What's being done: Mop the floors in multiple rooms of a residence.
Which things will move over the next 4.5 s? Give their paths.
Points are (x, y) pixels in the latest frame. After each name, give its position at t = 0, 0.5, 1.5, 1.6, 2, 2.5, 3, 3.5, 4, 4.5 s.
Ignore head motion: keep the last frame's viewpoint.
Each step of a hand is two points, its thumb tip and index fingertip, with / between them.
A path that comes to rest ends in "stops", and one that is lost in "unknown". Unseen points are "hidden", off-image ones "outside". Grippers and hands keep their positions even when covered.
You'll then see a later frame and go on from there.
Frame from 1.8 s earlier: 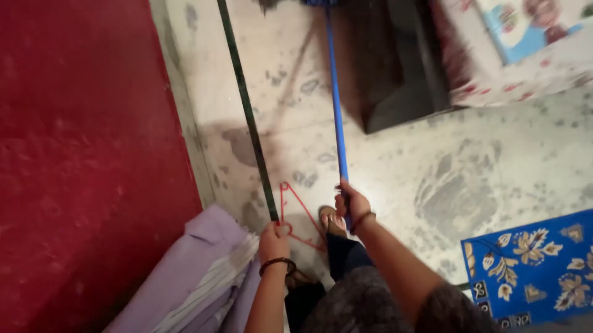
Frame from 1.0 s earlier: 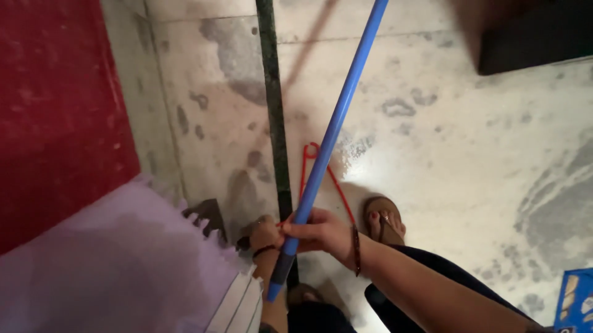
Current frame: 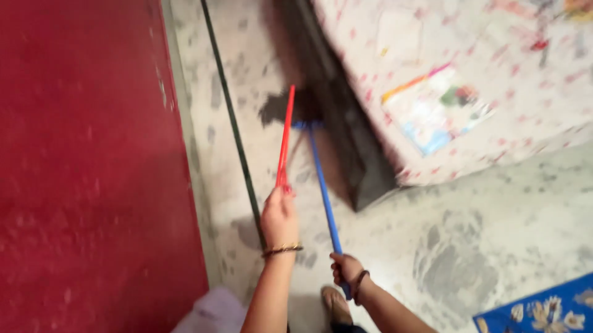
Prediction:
blue-handled string mop: (322, 180) (329, 190) (306, 261) (302, 281) (307, 319) outside outside (290, 318) outside outside
red plastic clothes hanger: (285, 148) (460, 33) hidden hidden hidden hidden hidden hidden hidden hidden
left hand: (286, 195)/(285, 186) (369, 98)/(364, 87) outside outside outside outside outside outside outside outside
right hand: (332, 254)/(336, 261) (338, 237)/(341, 232) (340, 329)/(340, 307) outside/(339, 329) outside outside outside outside outside outside

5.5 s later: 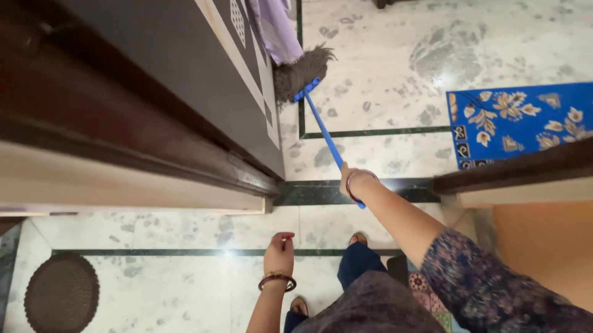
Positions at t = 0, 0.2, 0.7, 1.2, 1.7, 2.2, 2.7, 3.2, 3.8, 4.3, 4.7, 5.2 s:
blue-handled string mop: (325, 134) (321, 176) (319, 255) (316, 299) outside outside (337, 327) outside outside outside outside outside
left hand: (288, 238)/(290, 235) (298, 244)/(299, 241) (311, 280)/(316, 254) outside/(339, 328) outside outside outside outside outside outside outside outside
right hand: (349, 186)/(347, 163) (356, 239)/(351, 213) outside/(350, 309) outside outside outside outside outside outside outside outside outside

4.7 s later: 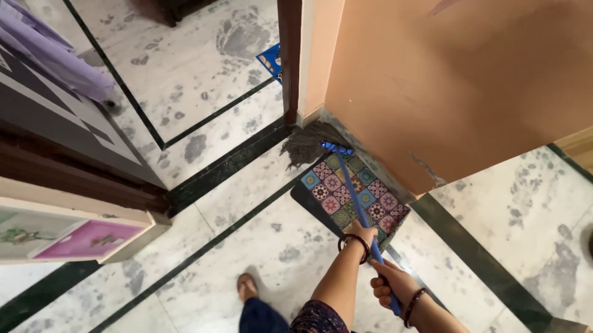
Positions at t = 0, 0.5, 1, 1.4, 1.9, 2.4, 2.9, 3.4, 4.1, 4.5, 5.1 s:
blue-handled string mop: (352, 192) (276, 197) (253, 164) (221, 184) (216, 145) (229, 81) (234, 80) (227, 135) (175, 163) (205, 129) (230, 98)
left hand: (376, 231)/(366, 224) (301, 235)/(295, 223) (273, 200)/(264, 183) (242, 223)/(240, 210) (246, 169)/(239, 166) (214, 147)/(215, 148) (192, 151)/(194, 151) (188, 159)/(190, 154) (168, 189)/(175, 176) (187, 165)/(194, 152) (234, 131)/(245, 116)
right hand: (375, 263)/(376, 262) (283, 276)/(289, 265) (245, 220)/(252, 218) (206, 256)/(219, 244) (220, 177)/(224, 183) (239, 106)/(242, 109) (255, 118)/(256, 127) (235, 177)/(232, 189) (165, 193)/(166, 197) (206, 168)/(208, 173) (241, 140)/(247, 144)

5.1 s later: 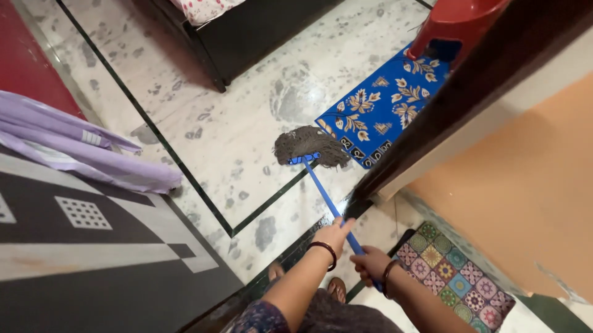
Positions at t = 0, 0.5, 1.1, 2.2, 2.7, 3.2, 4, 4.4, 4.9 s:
blue-handled string mop: (325, 196) (307, 144) (254, 107) (294, 155) (316, 208) (250, 266) (340, 290) outside outside
left hand: (338, 246)/(349, 223) (325, 187)/(324, 176) (282, 136)/(278, 135) (330, 186)/(324, 184) (341, 246)/(335, 243) (293, 282)/(285, 284) outside/(363, 328) outside outside
right hand: (350, 258)/(354, 258) (329, 200)/(331, 192) (285, 147)/(287, 146) (339, 192)/(340, 196) (329, 265)/(336, 268) (290, 309)/(298, 308) outside outside outside

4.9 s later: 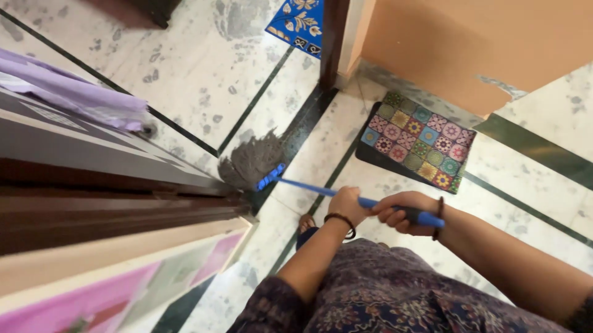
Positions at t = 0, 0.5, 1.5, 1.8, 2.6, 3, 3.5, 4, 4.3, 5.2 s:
blue-handled string mop: (317, 190) (434, 172) outside outside outside outside outside outside outside outside
left hand: (375, 209)/(360, 202) (467, 215)/(457, 204) outside outside outside outside outside outside outside outside
right hand: (379, 205)/(382, 209) (487, 221)/(478, 225) outside outside outside outside outside outside outside outside

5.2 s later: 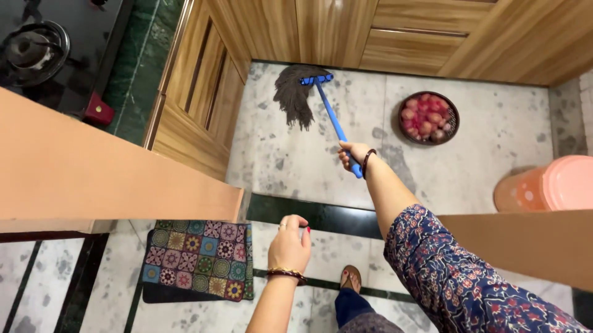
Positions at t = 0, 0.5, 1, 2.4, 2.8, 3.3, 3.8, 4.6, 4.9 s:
blue-handled string mop: (334, 118) (321, 166) (319, 190) (317, 77) (312, 95) (312, 99) (319, 109) (350, 154) (377, 124)
left hand: (307, 230)/(302, 225) (308, 221)/(303, 217) (309, 220)/(305, 217) (317, 120)/(313, 120) (321, 120)/(318, 121) (320, 120)/(316, 122) (323, 171)/(320, 172) (348, 192)/(345, 190) (360, 173)/(357, 172)
right hand: (339, 144)/(341, 152) (321, 221)/(324, 210) (331, 238)/(334, 240) (338, 131)/(338, 127) (325, 164)/(332, 154) (322, 134)/(325, 138) (341, 151)/(343, 150) (436, 147)/(425, 147) (444, 110)/(454, 103)

